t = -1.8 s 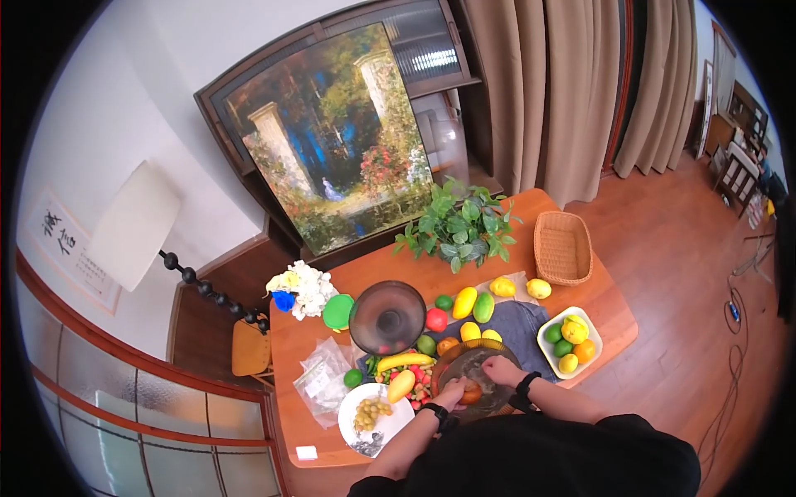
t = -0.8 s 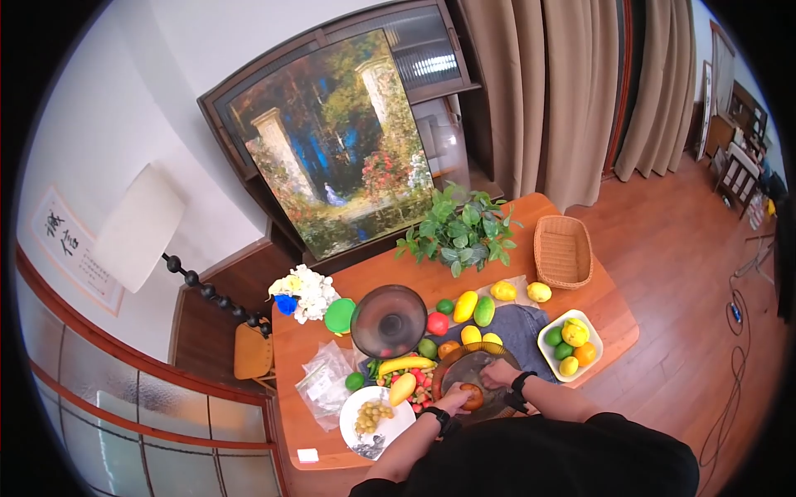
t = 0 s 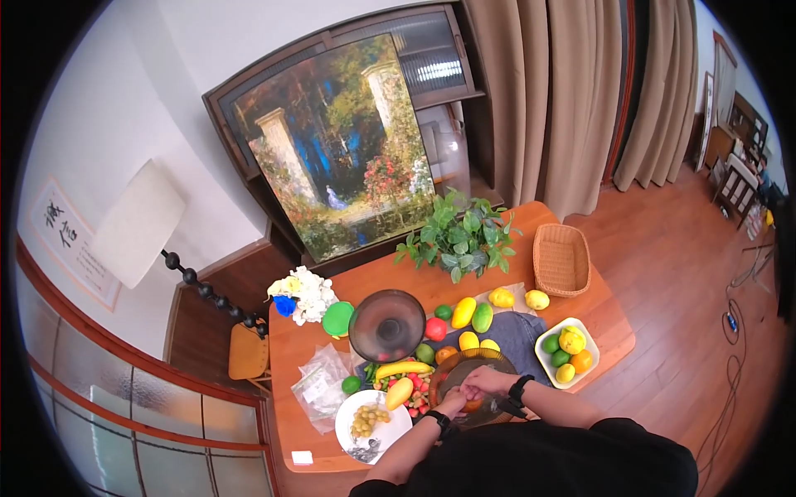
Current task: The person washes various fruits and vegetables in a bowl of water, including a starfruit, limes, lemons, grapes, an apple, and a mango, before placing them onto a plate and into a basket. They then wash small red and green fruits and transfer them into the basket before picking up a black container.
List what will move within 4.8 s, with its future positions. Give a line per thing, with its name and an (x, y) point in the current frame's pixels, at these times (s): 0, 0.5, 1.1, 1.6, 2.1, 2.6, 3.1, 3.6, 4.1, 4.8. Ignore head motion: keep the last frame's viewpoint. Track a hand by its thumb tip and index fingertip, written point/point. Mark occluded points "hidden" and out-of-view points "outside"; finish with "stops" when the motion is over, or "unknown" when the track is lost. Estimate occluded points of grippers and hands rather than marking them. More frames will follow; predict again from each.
left hand: (471, 387)/(468, 389) (471, 389)/(468, 391) (463, 379)/(464, 379) (476, 385)/(475, 383) (474, 390)/(473, 385) (472, 401)/(469, 391) (465, 385)/(469, 388) (456, 381)/(469, 390) (469, 389)/(469, 391) (468, 394)/(465, 398)
right hand: (467, 380)/(464, 388) (473, 376)/(469, 383) (466, 380)/(463, 391) (467, 400)/(462, 391) (471, 398)/(463, 390) (481, 387)/(480, 384) (464, 382)/(463, 390) (460, 393)/(461, 396) (465, 401)/(463, 396) (484, 379)/(489, 380)

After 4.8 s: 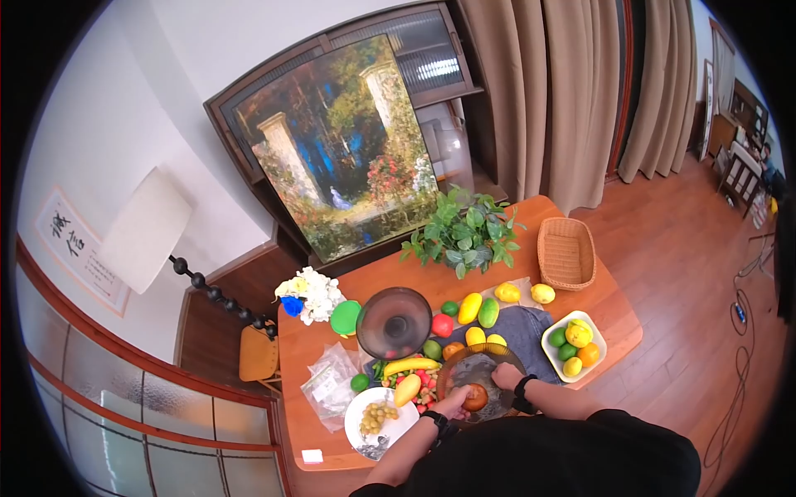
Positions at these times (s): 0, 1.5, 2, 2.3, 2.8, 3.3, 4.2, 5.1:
left hand: (475, 389)/(473, 393) (463, 371)/(469, 380) (459, 373)/(468, 382) (461, 380)/(473, 390) stops
right hand: (492, 374)/(497, 375) (469, 380)/(469, 381) (472, 378)/(469, 387) (468, 398)/(464, 382) (473, 372)/(474, 390) (482, 375)/(484, 375) (474, 386)/(476, 372) (473, 379)/(470, 383)

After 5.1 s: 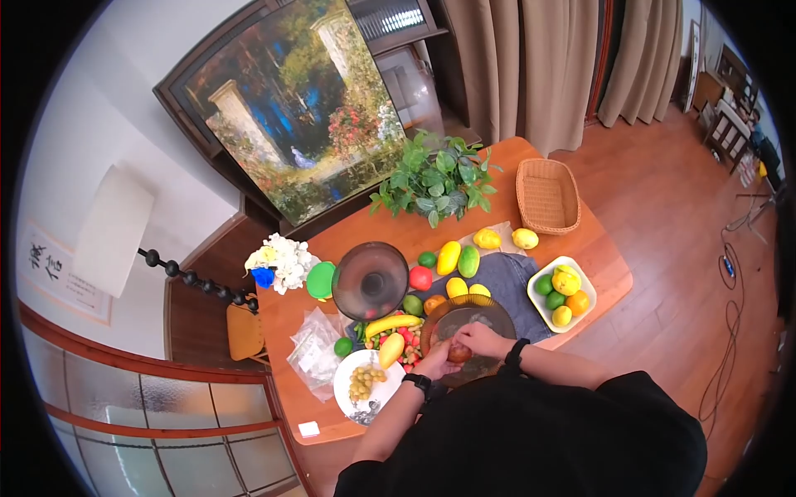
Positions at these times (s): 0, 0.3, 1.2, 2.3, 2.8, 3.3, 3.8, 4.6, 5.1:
reddish-brown pomegranate: (459, 352) (462, 349) (457, 344) (459, 349) (461, 347) (459, 341) (451, 356) (458, 346) (499, 272)
left hand: (451, 336)/(460, 342) (451, 333)/(451, 338) (445, 328)/(453, 336) (453, 337)/(460, 342) (455, 340)/(464, 345) (447, 335)/(465, 343) (454, 347)/(454, 346) (449, 332)/(460, 335) (443, 342)/(440, 336)
right hand: (457, 335)/(455, 340) (457, 336)/(456, 347) (456, 330)/(458, 335) (456, 335)/(452, 334) (464, 337)/(456, 338) (459, 339)/(456, 331) (473, 327)/(479, 324) (463, 363)/(454, 334) (498, 282)/(501, 265)

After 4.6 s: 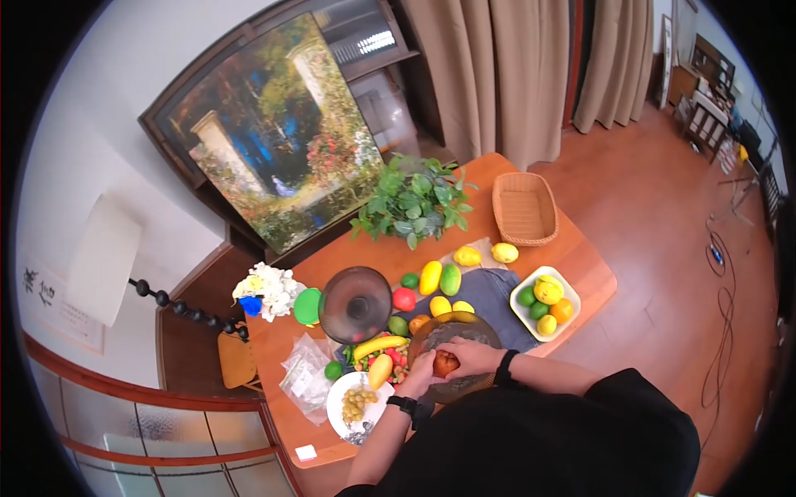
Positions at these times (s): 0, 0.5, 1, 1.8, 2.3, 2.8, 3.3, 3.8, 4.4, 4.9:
reddish-brown pomegranate: (444, 363) (478, 288) (525, 222) (516, 230) stops
yellow lemon: (504, 252) (504, 252) (504, 252) (499, 251) (489, 263) (444, 370) (444, 369) (448, 363) (450, 360) (441, 368)
left hand: (434, 350)/(446, 352) (429, 359)/(427, 355) (426, 369)/(420, 363) (430, 367)/(423, 362) (428, 366)/(427, 363) (449, 360)/(447, 365) (432, 354)/(446, 369) (433, 347)/(442, 355) (440, 349)/(435, 355) (437, 354)/(452, 367)
right hand: (449, 379)/(439, 352) (477, 298)/(480, 281) (523, 231)/(531, 211) (509, 240)/(504, 233) (489, 267)/(492, 256) (455, 360)/(457, 351) (441, 350)/(441, 360) (443, 351)/(447, 366) (449, 348)/(449, 363) (440, 359)/(442, 358)

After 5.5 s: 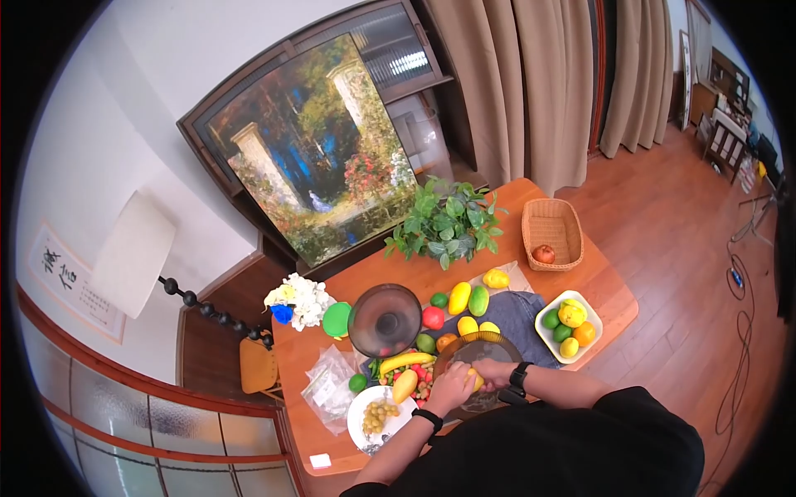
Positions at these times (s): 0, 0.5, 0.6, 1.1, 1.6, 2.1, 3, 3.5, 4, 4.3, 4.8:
left hand: (474, 375)/(469, 368) (462, 366)/(468, 375) (456, 365)/(471, 381) (463, 379)/(466, 388) (462, 368)/(467, 376) (460, 365)/(475, 377) (458, 362)/(472, 375) (450, 363)/(471, 375) (463, 377)/(465, 380) (462, 370)/(475, 381) (465, 365)/(470, 368)
right hand: (470, 366)/(468, 380) (469, 365)/(475, 370) (467, 364)/(472, 369) (476, 372)/(481, 370) (471, 363)/(474, 381) (468, 376)/(472, 371) (473, 358)/(474, 369) (474, 355)/(472, 368) (489, 358)/(490, 355) (461, 372)/(463, 373) (471, 361)/(466, 375)

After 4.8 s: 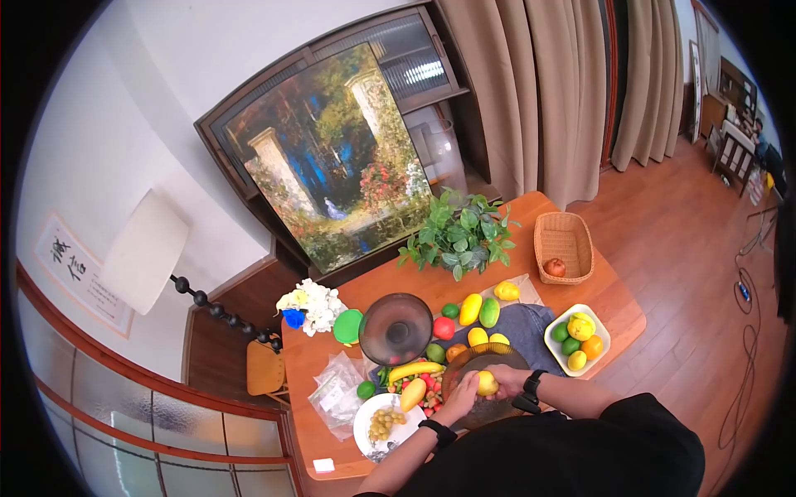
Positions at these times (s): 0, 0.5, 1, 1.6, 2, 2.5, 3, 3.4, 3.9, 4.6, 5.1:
yellow lemon: (485, 383) (479, 391) (473, 382) (477, 389) (471, 392) (472, 397) (475, 395) (481, 392) (477, 386) (572, 266) (573, 264)
left hand: (474, 375)/(479, 379) (470, 376)/(477, 386) (470, 373)/(481, 382) (463, 377)/(465, 380) (459, 379)/(479, 395) (467, 384)/(475, 389) (472, 382)/(486, 389) (476, 378)/(483, 387) (464, 375)/(477, 383) (459, 391)/(455, 387) (459, 395)/(455, 392)
right hand: (480, 371)/(474, 385) (472, 376)/(479, 395) (477, 363)/(478, 372) (471, 375)/(471, 389) (477, 382)/(474, 381) (494, 371)/(499, 372) (471, 394)/(476, 386) (473, 373)/(473, 398) (474, 386)/(477, 393) (566, 274)/(581, 262) (574, 271)/(579, 262)

